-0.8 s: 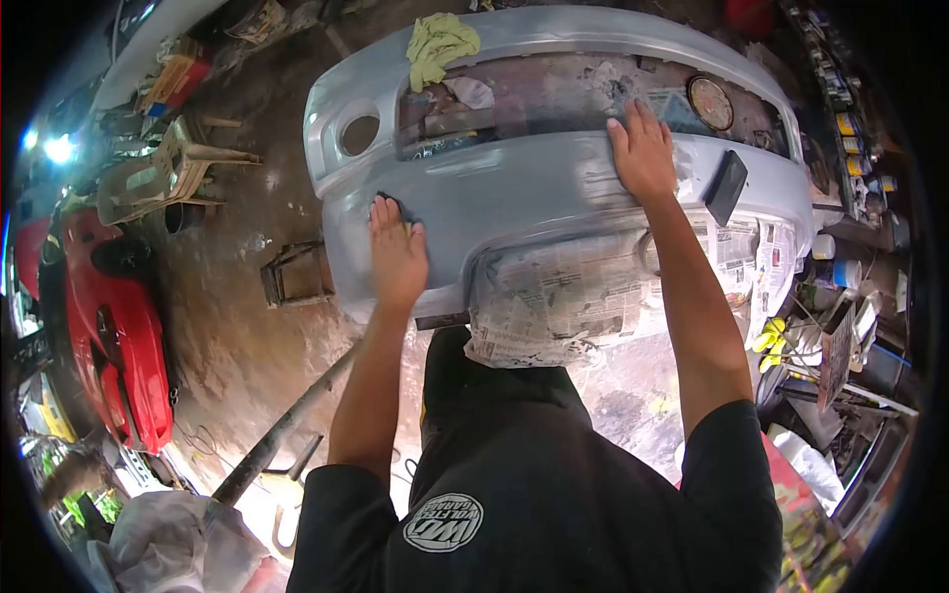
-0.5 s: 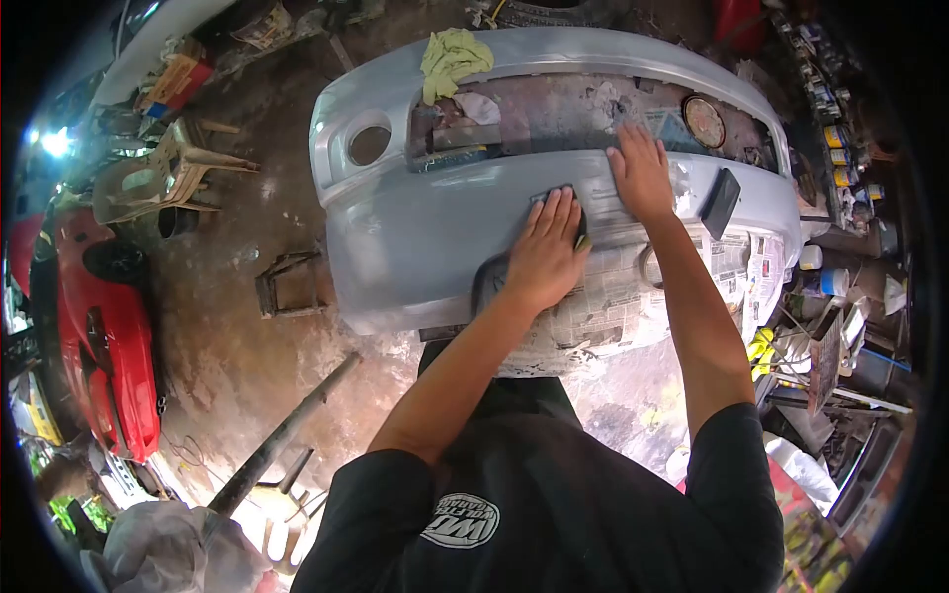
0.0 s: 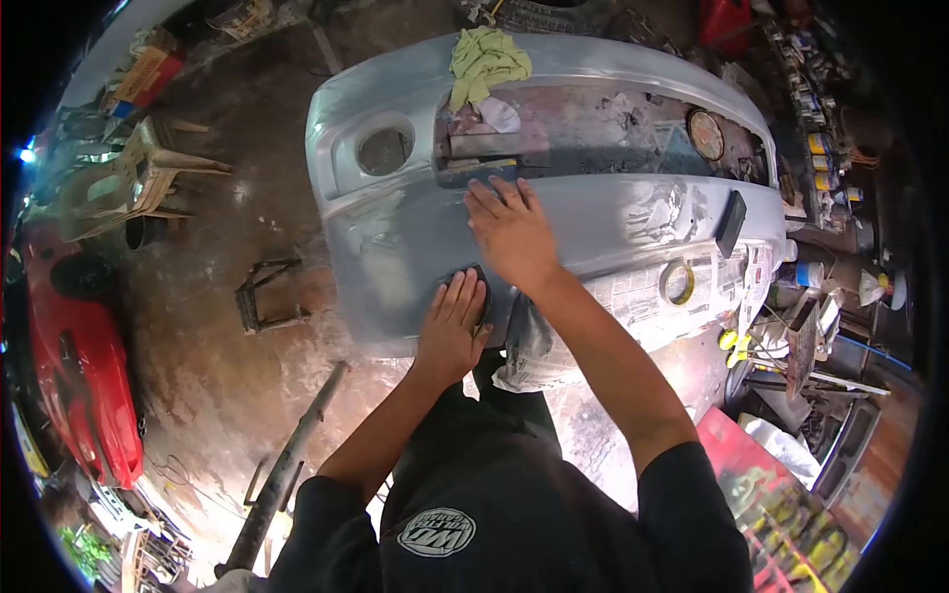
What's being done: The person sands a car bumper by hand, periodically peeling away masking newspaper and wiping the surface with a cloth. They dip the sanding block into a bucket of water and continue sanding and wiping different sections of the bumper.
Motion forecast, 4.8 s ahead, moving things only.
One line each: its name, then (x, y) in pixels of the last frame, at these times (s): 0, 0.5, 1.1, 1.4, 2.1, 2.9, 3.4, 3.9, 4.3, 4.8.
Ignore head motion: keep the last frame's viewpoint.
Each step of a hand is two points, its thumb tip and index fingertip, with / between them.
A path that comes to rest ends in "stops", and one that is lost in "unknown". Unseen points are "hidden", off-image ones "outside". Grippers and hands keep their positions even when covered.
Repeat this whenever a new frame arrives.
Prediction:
dark sanding block with yellow edge: (463, 289) (453, 292) (454, 292) (564, 254) (566, 314) (646, 298) (676, 252) (689, 248) (672, 252) (647, 258)
left hand: (486, 326)/(480, 281) (473, 333)/(470, 288) (476, 335)/(473, 289) (576, 291)/(585, 245) (558, 317)/(547, 292) (602, 236)/(590, 209) (600, 209)/(597, 166) (603, 212)/(597, 169) stops
right hand: (476, 222)/(470, 197) (469, 217)/(465, 193) (485, 218)/(486, 194) (662, 292)/(677, 271) (576, 330)/(579, 331) (639, 316)/(637, 292) (661, 237)/(685, 254) (688, 241)/(692, 243) (565, 275)/(575, 272) (594, 261)/(618, 269)

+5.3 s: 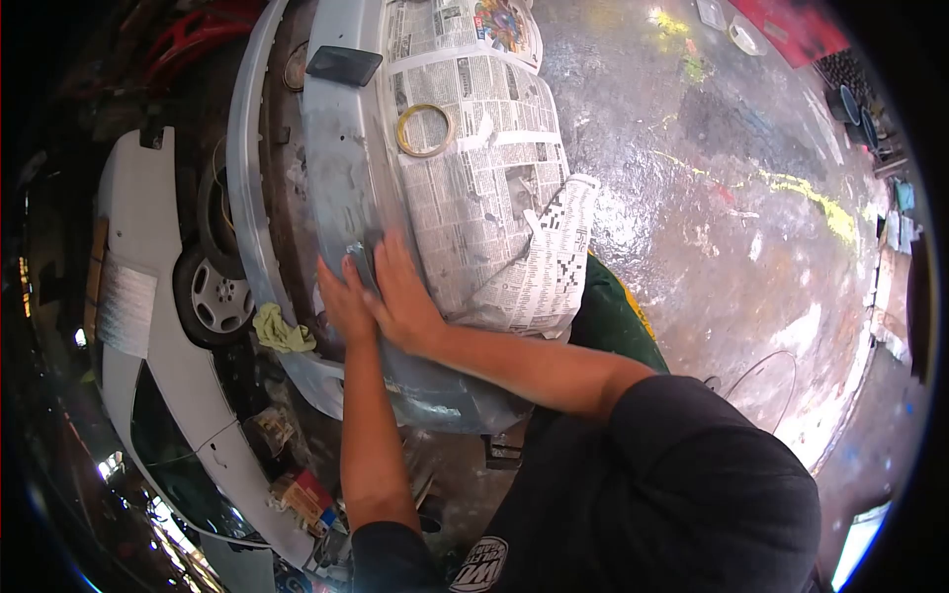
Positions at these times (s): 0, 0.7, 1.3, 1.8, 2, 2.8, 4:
dark sanding block with yellow edge: (380, 261) (360, 220) (350, 179) (335, 180) (338, 222) (310, 139) (332, 276)
left hand: (347, 257)/(318, 257) (347, 260)/(319, 260) (331, 271)/(320, 261) (330, 273)/(320, 261) (324, 273)/(315, 259) (392, 341)/(357, 353) (383, 350)/(353, 370)
right hand: (366, 285)/(381, 234) (346, 253)/(359, 202) (348, 212)/(347, 170) (336, 212)/(323, 165) (340, 244)/(324, 206) (312, 157)/(300, 137) (345, 290)/(317, 278)

